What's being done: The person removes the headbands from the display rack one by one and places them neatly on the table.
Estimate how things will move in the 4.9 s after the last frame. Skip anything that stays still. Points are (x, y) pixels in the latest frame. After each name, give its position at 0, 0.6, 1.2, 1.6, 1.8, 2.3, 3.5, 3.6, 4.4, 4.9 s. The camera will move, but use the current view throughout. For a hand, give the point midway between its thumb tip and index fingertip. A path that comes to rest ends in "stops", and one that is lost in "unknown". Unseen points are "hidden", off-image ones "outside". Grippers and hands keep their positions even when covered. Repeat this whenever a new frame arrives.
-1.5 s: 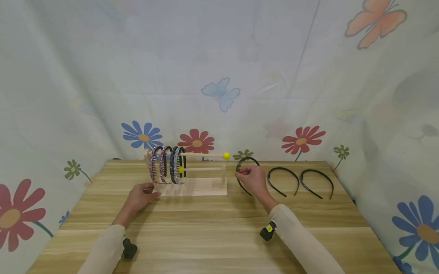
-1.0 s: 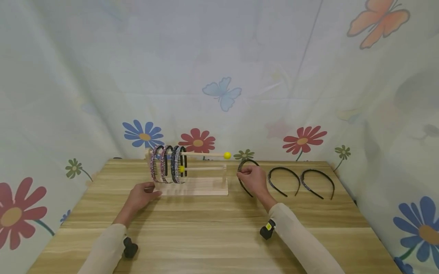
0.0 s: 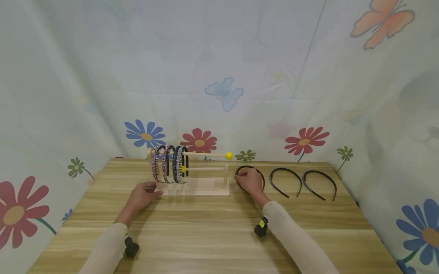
silver rhinestone headband: (182, 164) (182, 164) (182, 164) (182, 164) (182, 164) (182, 164) (182, 164) (182, 164) (183, 163) (191, 158)
right hand: (232, 175) (231, 177) (239, 169) (237, 168) (230, 168) (206, 169) (176, 174) (175, 174) (177, 174) (187, 169)

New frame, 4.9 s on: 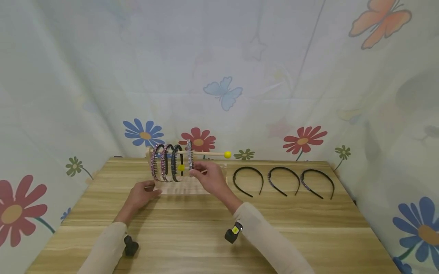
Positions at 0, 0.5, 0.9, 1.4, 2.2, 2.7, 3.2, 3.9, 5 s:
silver rhinestone headband: (189, 157) (195, 153) (197, 150) (207, 146) (229, 142) (249, 142) (270, 145) (302, 159) (341, 190)
right hand: (186, 168) (192, 165) (194, 163) (205, 158) (226, 153) (244, 152) (264, 154) (292, 165) (320, 187)

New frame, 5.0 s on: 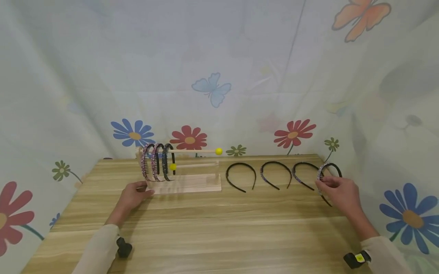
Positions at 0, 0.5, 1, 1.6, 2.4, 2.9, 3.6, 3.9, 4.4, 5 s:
silver rhinestone headband: (330, 182) (335, 196) (334, 202) (334, 206) (331, 208) stops
right hand: (311, 179) (316, 191) (316, 195) (314, 199) (310, 200) (311, 190) (281, 166) (261, 163) (230, 162) (199, 166)

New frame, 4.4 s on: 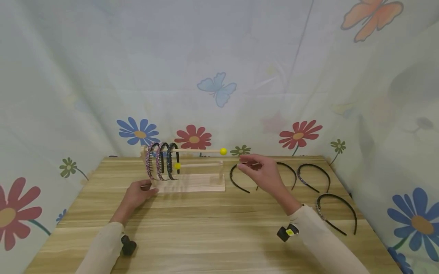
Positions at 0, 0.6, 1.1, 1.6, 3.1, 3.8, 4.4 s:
dark rhinestone headband: (173, 161) (173, 161) (173, 161) (172, 161) (183, 156) (189, 151) (195, 143)
right hand: (234, 162) (203, 165) (179, 167) (168, 169) (179, 163) (185, 158) (191, 152)

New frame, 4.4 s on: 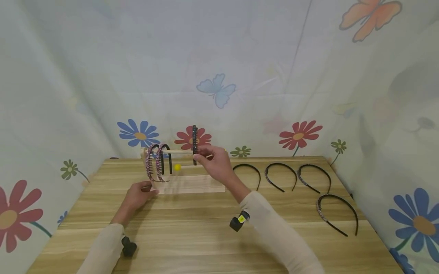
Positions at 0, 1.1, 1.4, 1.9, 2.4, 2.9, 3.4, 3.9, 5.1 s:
dark rhinestone headband: (195, 145) (219, 140) (227, 140) (242, 143) (257, 150) (273, 161) (286, 173) (295, 189) (295, 208)
right hand: (191, 153) (213, 146) (221, 146) (234, 149) (247, 153) (259, 161) (270, 171) (277, 183) (275, 201)

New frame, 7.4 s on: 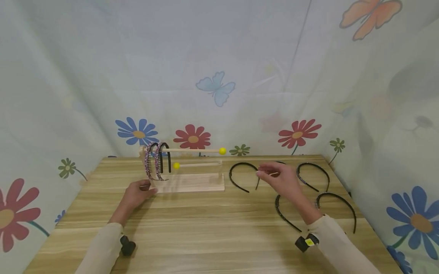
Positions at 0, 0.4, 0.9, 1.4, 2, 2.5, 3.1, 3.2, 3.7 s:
pink rhinestone headband: (163, 161) (163, 161) (163, 161) (163, 161) (163, 161) (163, 160) (163, 160) (163, 160) (171, 157)
right hand: (252, 168) (231, 165) (202, 163) (177, 166) (157, 167) (154, 168) (154, 169) (155, 168) (165, 164)

